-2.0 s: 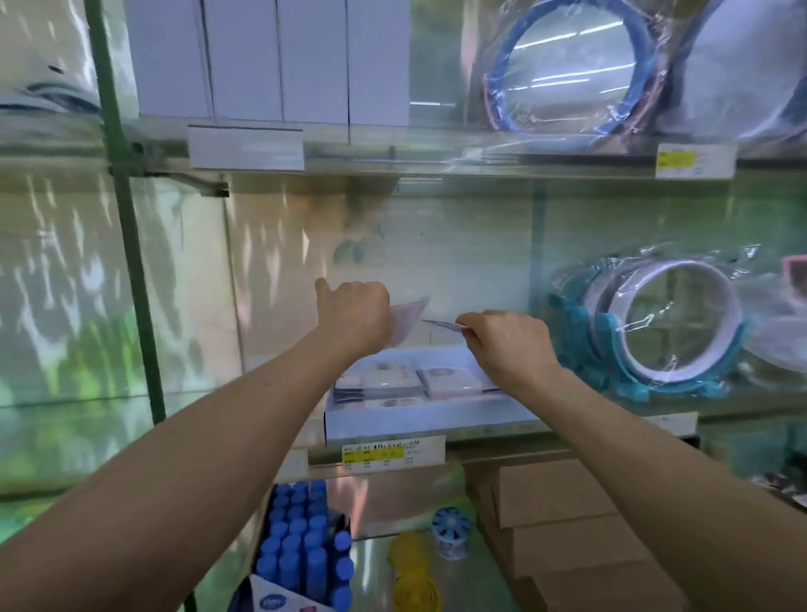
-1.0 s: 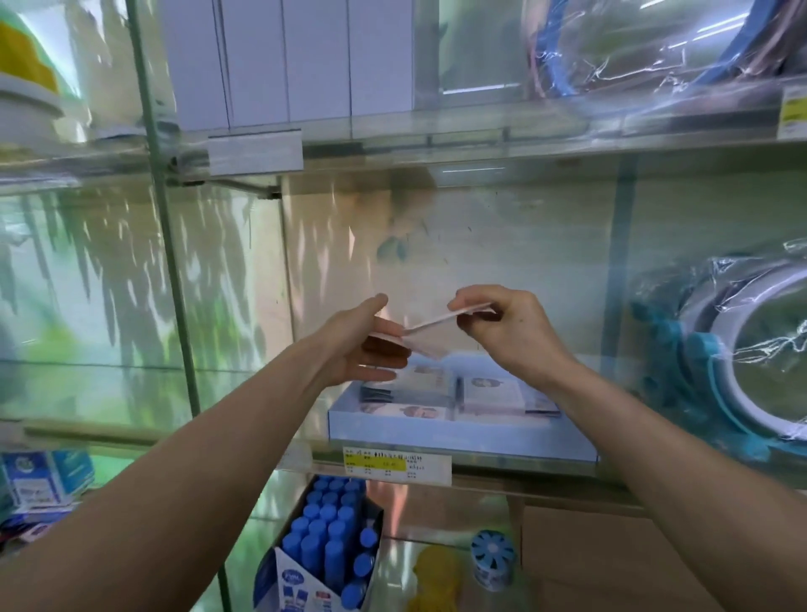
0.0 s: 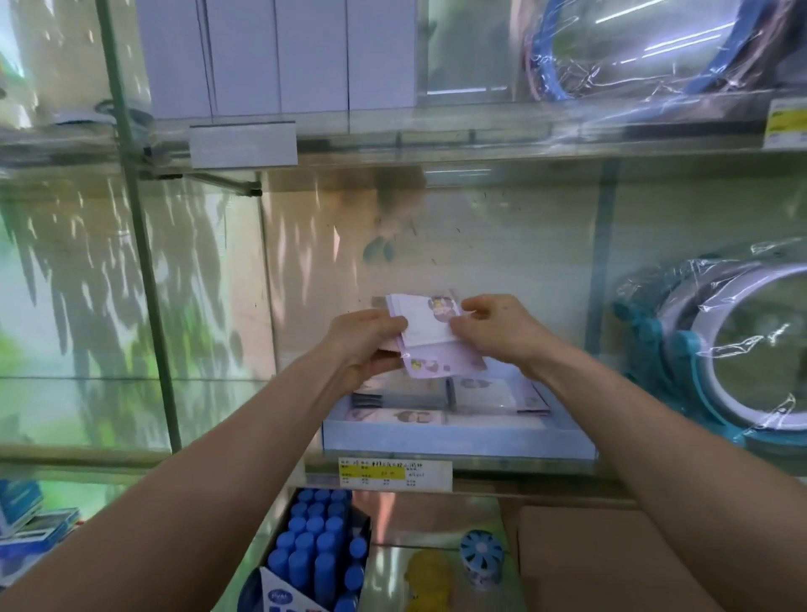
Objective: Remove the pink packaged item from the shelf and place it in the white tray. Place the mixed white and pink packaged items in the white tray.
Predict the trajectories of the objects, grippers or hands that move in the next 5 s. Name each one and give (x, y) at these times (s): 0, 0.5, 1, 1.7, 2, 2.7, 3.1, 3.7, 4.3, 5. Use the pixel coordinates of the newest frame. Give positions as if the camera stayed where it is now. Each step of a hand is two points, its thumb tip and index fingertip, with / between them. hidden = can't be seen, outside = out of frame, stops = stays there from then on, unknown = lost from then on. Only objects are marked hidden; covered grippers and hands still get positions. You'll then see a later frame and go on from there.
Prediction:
pink cartoon memo packet: (410, 322) (427, 351) (403, 347) (419, 323) (426, 346) (397, 402) (426, 416) (426, 416) (426, 416) hidden
lilac cartoon memo packet: (435, 336) (467, 348) (480, 393) (490, 393) stops
left hand: (407, 329)/(409, 323) (423, 344)/(426, 343) (387, 358)/(385, 350) (393, 309)/(399, 325) (391, 355)/(388, 335) (402, 360)/(400, 349) (409, 409)/(414, 412) (418, 389)/(421, 389) (418, 350)/(410, 338) (159, 458)/(89, 409)
right hand: (448, 319)/(449, 317) (472, 346)/(480, 363) (484, 392)/(473, 386) (458, 314)/(452, 309) (465, 337)/(449, 319) (429, 404)/(419, 385) (457, 402)/(457, 408) (508, 391)/(502, 405) (476, 377)/(463, 377) (210, 461)/(195, 465)

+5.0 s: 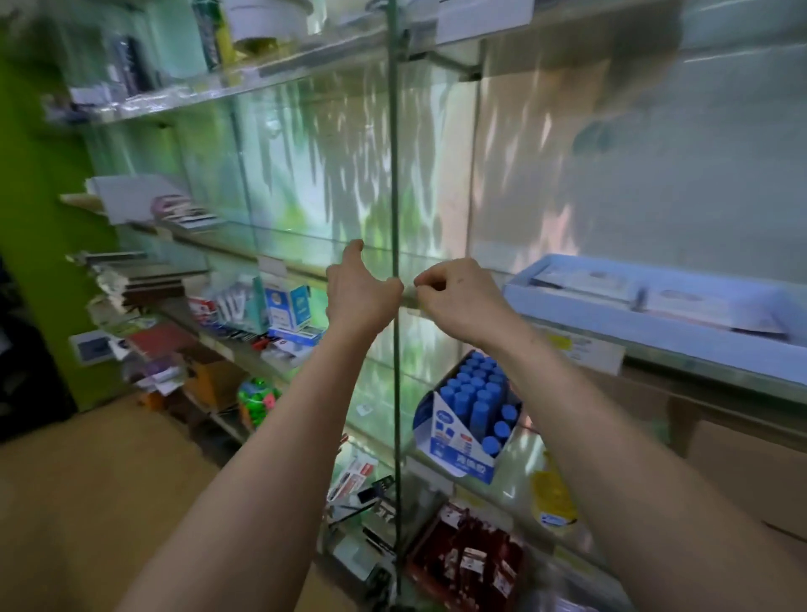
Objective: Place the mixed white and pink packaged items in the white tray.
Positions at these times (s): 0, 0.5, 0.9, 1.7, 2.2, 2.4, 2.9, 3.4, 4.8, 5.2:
left hand: (392, 278)/(357, 238) (218, 289)/(200, 264) (84, 390)/(68, 357) outside (9, 347)/(0, 336) (21, 335)/(14, 323) (27, 299)/(31, 287) (49, 250)/(57, 230) (185, 220)/(198, 212) (178, 197)/(187, 200)
right hand: (426, 283)/(414, 286) (245, 285)/(254, 294) (126, 351)/(130, 355) (47, 360)/(56, 355) (70, 327)/(76, 327) (73, 320)/(80, 318) (66, 297)/(73, 297) (62, 247)/(77, 250) (184, 228)/(215, 221) (203, 215)/(213, 222)

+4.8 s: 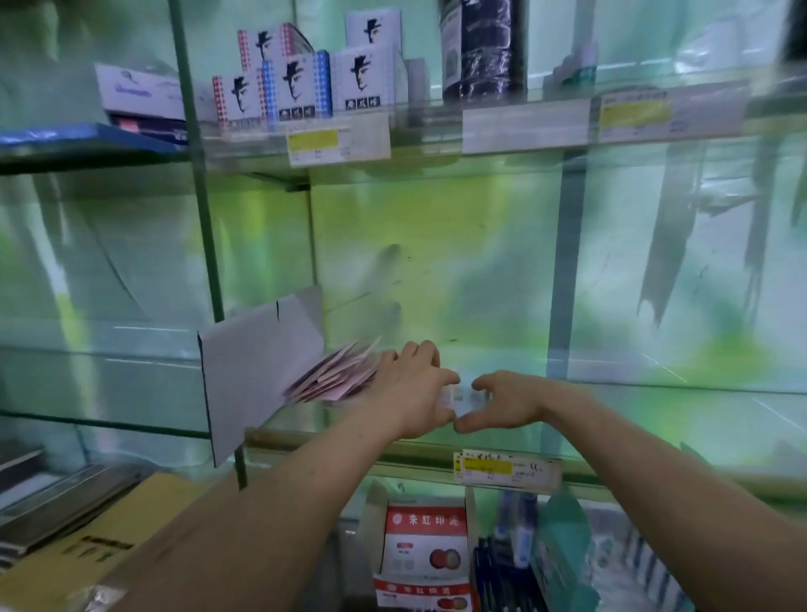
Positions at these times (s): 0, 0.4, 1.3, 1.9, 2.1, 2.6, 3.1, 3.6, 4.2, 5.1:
white and blue cartoon memo packet: hidden hidden (412, 316) (396, 327) (397, 326) (405, 320) (408, 312) (402, 317) (385, 334) (635, 465)
pink cartoon memo packet: hidden hidden (408, 390) (394, 381) (401, 378) (432, 380) (412, 388) (431, 391) (453, 382) (804, 537)
pale cartoon memo packet: hidden hidden hidden hidden hidden (483, 323) (449, 309) (460, 372) (464, 381) (469, 395)
left hand: (455, 403)/(458, 373) (410, 346)/(418, 350) (413, 326)/(408, 319) (391, 330)/(391, 326) (390, 330)/(391, 329) (402, 323)/(401, 322) (403, 317)/(409, 318) (400, 320)/(407, 324) (393, 336)/(394, 331) (612, 457)/(622, 469)
right hand: (451, 424)/(472, 383) (473, 379)/(477, 389) (483, 355)/(476, 362) (409, 387)/(421, 388) (438, 356)/(440, 369) (496, 284)/(493, 278) (443, 291)/(440, 293) (407, 349)/(444, 369) (467, 370)/(480, 340) outside

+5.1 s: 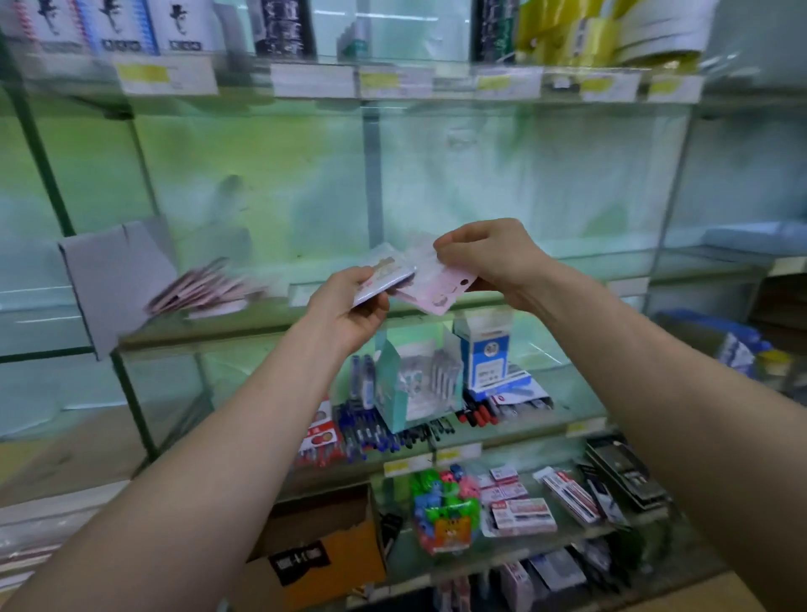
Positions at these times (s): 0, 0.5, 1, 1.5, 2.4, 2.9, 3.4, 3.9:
white and blue cartoon memo packet: (383, 275) (588, 380) outside outside outside outside outside outside
pink cartoon memo packet: (435, 280) (696, 433) outside outside outside outside outside outside
left hand: (375, 276)/(376, 276) (600, 387)/(582, 373) outside outside outside outside outside outside
right hand: (444, 256)/(436, 251) (719, 409)/(690, 403) outside outside outside outside outside outside

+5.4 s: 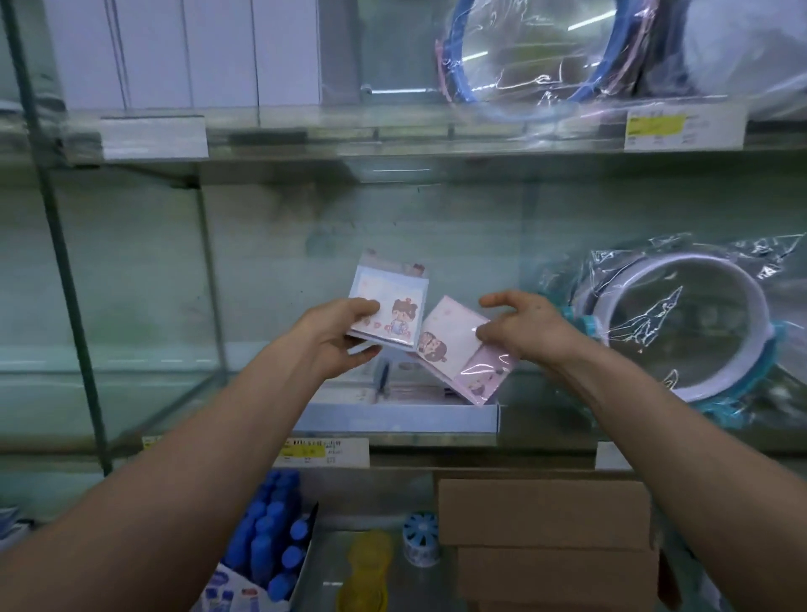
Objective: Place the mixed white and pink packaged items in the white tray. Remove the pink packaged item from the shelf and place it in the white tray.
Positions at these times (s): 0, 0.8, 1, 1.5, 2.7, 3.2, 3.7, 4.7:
white and blue cartoon memo packet: (390, 300) (362, 302) (350, 307) (344, 313) (372, 323) (367, 314) (353, 370) hidden
pink cartoon memo packet: (464, 350) (399, 327) (382, 357) (402, 358) (421, 400) stops
left hand: (379, 312)/(376, 312) (351, 307)/(357, 308) (340, 315)/(345, 315) (336, 321)/(336, 322) (357, 324)/(360, 324) (347, 308)/(357, 307) (327, 377)/(324, 375) (372, 374)/(374, 365)
right hand: (481, 335)/(476, 306) (388, 308)/(393, 306) (406, 340)/(413, 336) (425, 350)/(405, 349) (410, 321)/(388, 288) (385, 325)/(387, 310) (416, 372)/(405, 367) (401, 382)/(384, 372)

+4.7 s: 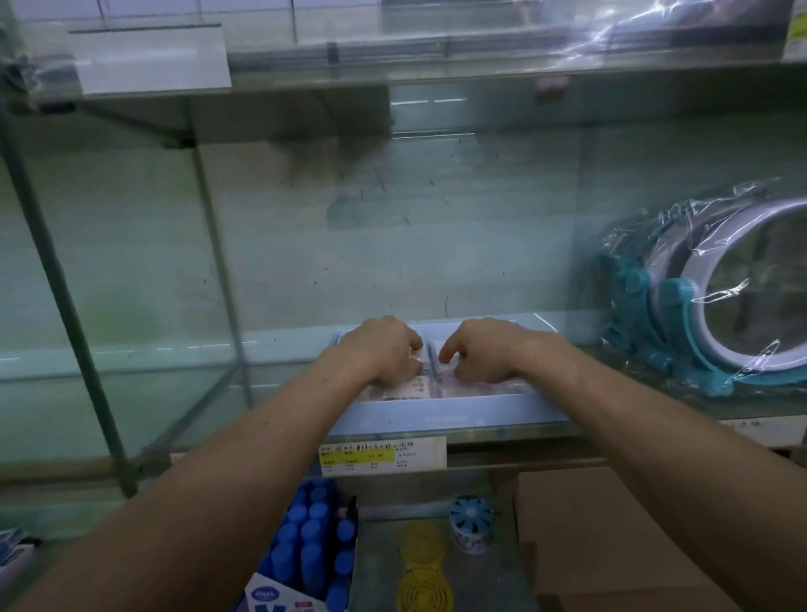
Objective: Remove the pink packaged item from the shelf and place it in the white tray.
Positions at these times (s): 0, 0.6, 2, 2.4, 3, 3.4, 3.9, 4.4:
left hand: (421, 357)/(418, 347) (406, 345)/(407, 323) unknown
right hand: (456, 365)/(432, 355) (467, 327)/(448, 316) unknown

